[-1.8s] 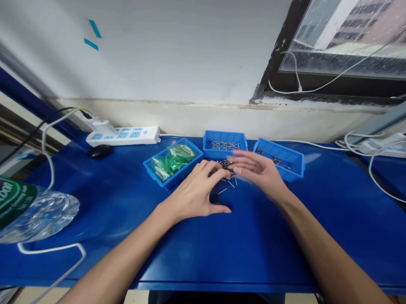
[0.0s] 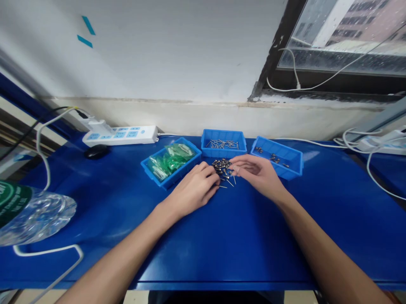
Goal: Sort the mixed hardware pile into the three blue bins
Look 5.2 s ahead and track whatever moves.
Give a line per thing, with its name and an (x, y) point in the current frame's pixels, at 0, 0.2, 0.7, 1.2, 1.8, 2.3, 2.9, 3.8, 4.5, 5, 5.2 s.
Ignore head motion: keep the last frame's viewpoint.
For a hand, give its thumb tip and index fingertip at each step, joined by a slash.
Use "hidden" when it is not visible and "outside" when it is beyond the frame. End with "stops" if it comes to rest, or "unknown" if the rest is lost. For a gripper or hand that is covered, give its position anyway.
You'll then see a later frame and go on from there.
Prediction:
pile of small dark metal hardware: (221, 167) (221, 167) (221, 167) (221, 167) (221, 167) (221, 167) (221, 167) (221, 167) (221, 167) (227, 171) (229, 172)
left hand: (220, 185)/(219, 187) (217, 178)/(217, 178) (218, 181)/(220, 176) (219, 177)/(219, 178) (221, 180)/(223, 174) (218, 186)/(223, 185) (216, 176)/(219, 172) (210, 182)/(218, 177) (216, 186)/(219, 166) (224, 181)/(225, 163) (228, 181)/(227, 162)
right hand: (234, 169)/(230, 161) (229, 177)/(224, 171) (237, 165)/(232, 159) (234, 166)/(230, 160) (230, 177)/(228, 173) (236, 166)/(234, 154) (226, 181)/(222, 176) (235, 179)/(229, 176) (242, 161)/(238, 148) (238, 173)/(229, 167) (240, 172)/(228, 162)

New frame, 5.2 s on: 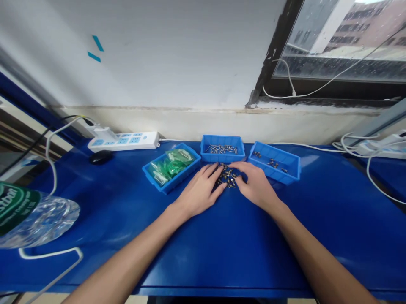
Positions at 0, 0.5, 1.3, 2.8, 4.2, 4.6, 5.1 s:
pile of small dark metal hardware: (226, 177) (219, 179) (223, 180) stops
left hand: (226, 186)/(226, 167) (211, 161)/(225, 152) (220, 170)/(226, 165) (207, 192)/(215, 183) (216, 181)/(211, 176) (219, 178)/(218, 178) (206, 186)/(214, 185)
right hand: (238, 177)/(227, 167) (231, 179)/(216, 168) (245, 190)/(242, 193) (239, 200)/(234, 204) (227, 189)/(220, 181) (231, 183)/(227, 185) (253, 164)/(261, 179)

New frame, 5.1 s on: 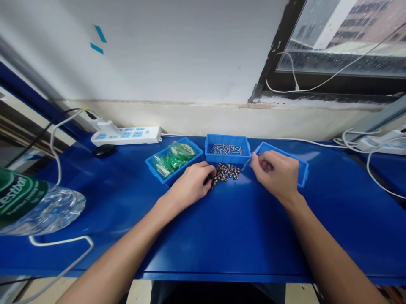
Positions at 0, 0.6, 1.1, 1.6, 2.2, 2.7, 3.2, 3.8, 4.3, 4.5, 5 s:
left hand: (209, 179)/(216, 178) (224, 174)/(218, 166) (222, 175)/(223, 171) (215, 187)/(214, 177) (213, 180)/(217, 175) (226, 174)/(216, 165) (211, 186)/(217, 176) (216, 184)/(218, 176) (212, 179)/(216, 176) (219, 177)/(220, 169) (218, 175)/(221, 170)
right hand: (256, 157)/(263, 171) (228, 179)/(227, 177) (233, 174)/(234, 177) (253, 157)/(260, 170) (242, 166)/(247, 176) (228, 179)/(227, 181) (264, 154)/(270, 167) (244, 165)/(250, 178) (240, 168)/(246, 180) (234, 176)/(233, 176) (239, 171)/(239, 174)

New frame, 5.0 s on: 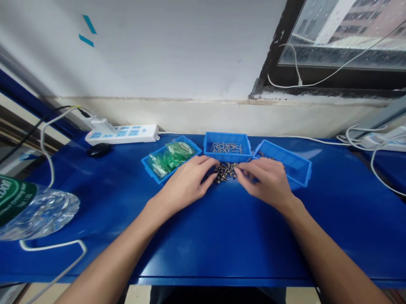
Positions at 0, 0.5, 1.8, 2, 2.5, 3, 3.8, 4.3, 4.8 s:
left hand: (217, 175)/(221, 169) (208, 178)/(213, 180) (209, 184)/(212, 182) (212, 182)/(213, 182) (208, 177)/(213, 179) (218, 177)/(218, 172) (213, 184)/(218, 178) (218, 178)/(219, 177) (223, 177)/(222, 168)
right hand: (239, 171)/(239, 173) (257, 158)/(266, 173) (263, 150)/(270, 167) (259, 153)/(266, 168) (246, 160)/(255, 174) (235, 175)/(233, 176) (267, 150)/(271, 166) (242, 164)/(249, 176) (227, 181)/(226, 178)

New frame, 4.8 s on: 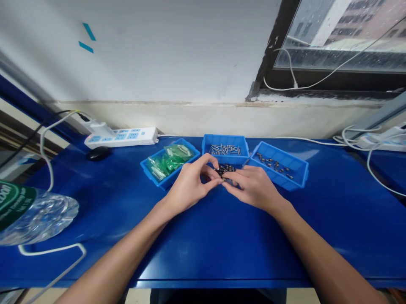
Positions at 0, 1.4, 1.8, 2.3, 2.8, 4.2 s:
left hand: (221, 179)/(220, 171) (221, 180)/(218, 165) (224, 175)/(221, 169) (210, 188)/(214, 186) (216, 180)/(226, 167) (215, 182)/(220, 179)
right hand: (226, 183)/(224, 180) (225, 183)/(226, 184) (226, 182)/(232, 188) (260, 152)/(269, 170) (232, 176)/(232, 176) (249, 160)/(254, 172)

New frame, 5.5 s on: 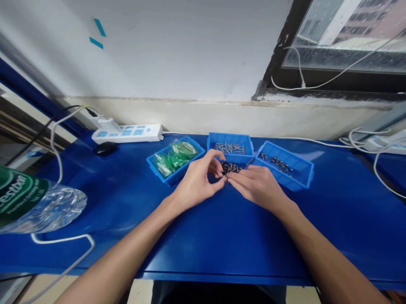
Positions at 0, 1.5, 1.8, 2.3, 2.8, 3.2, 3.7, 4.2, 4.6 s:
left hand: (226, 179)/(227, 161) (229, 175)/(226, 173) (224, 176)/(231, 171) (218, 176)/(227, 169) (216, 176)/(225, 172) (231, 176)/(228, 171) (227, 178)/(231, 174) (223, 182)/(225, 183) (228, 178)/(228, 173)
right hand: (232, 180)/(228, 179) (232, 179)/(232, 179) (250, 163)/(254, 171) (262, 156)/(268, 171) (250, 162)/(257, 176) (233, 181)/(233, 179) (238, 173)/(239, 177) (265, 154)/(273, 169) (247, 169)/(248, 175)

